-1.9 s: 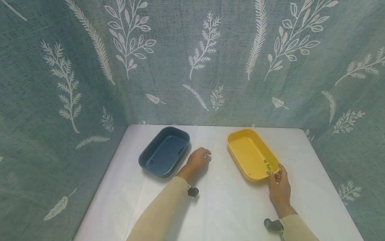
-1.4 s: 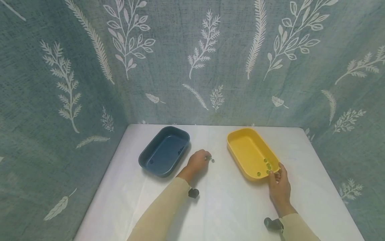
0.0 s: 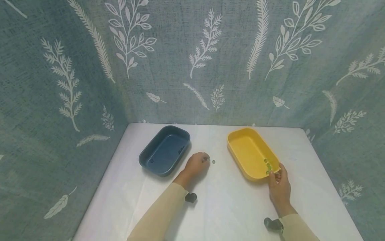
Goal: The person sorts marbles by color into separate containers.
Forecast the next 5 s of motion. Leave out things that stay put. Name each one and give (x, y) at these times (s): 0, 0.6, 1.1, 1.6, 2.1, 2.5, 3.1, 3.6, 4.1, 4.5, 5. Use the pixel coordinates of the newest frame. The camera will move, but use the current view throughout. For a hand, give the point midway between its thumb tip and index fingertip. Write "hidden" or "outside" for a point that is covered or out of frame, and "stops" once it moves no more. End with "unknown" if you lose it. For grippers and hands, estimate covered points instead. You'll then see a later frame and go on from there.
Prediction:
green glass marble: (206, 159) (211, 161) (217, 162) (227, 160) (234, 159) (235, 155) (237, 151) (239, 149) (240, 149) (239, 149) (249, 160)
left hand: (203, 158) (210, 160) (215, 161) (221, 159) (229, 158) (229, 154) (230, 151) stops

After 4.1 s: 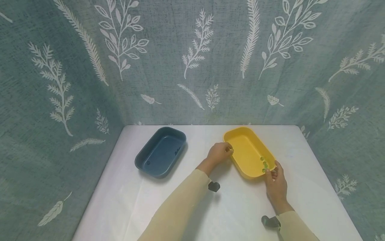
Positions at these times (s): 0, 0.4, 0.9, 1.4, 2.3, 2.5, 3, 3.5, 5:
green glass marble: (230, 149) (230, 149) (254, 174) stops
left hand: (226, 150) (226, 150) (224, 150) (212, 153) (204, 161) (203, 161) (207, 162) (206, 162) (215, 163)

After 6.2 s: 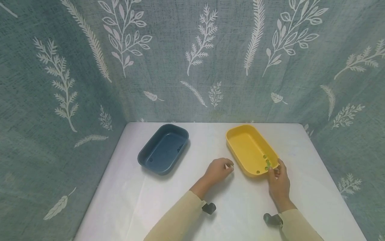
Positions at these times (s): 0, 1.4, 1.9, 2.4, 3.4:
green glass marble: (229, 166) (235, 166) (244, 166) (252, 168) (252, 168)
left hand: (228, 166) (233, 166) (241, 166) (243, 168) (221, 167)

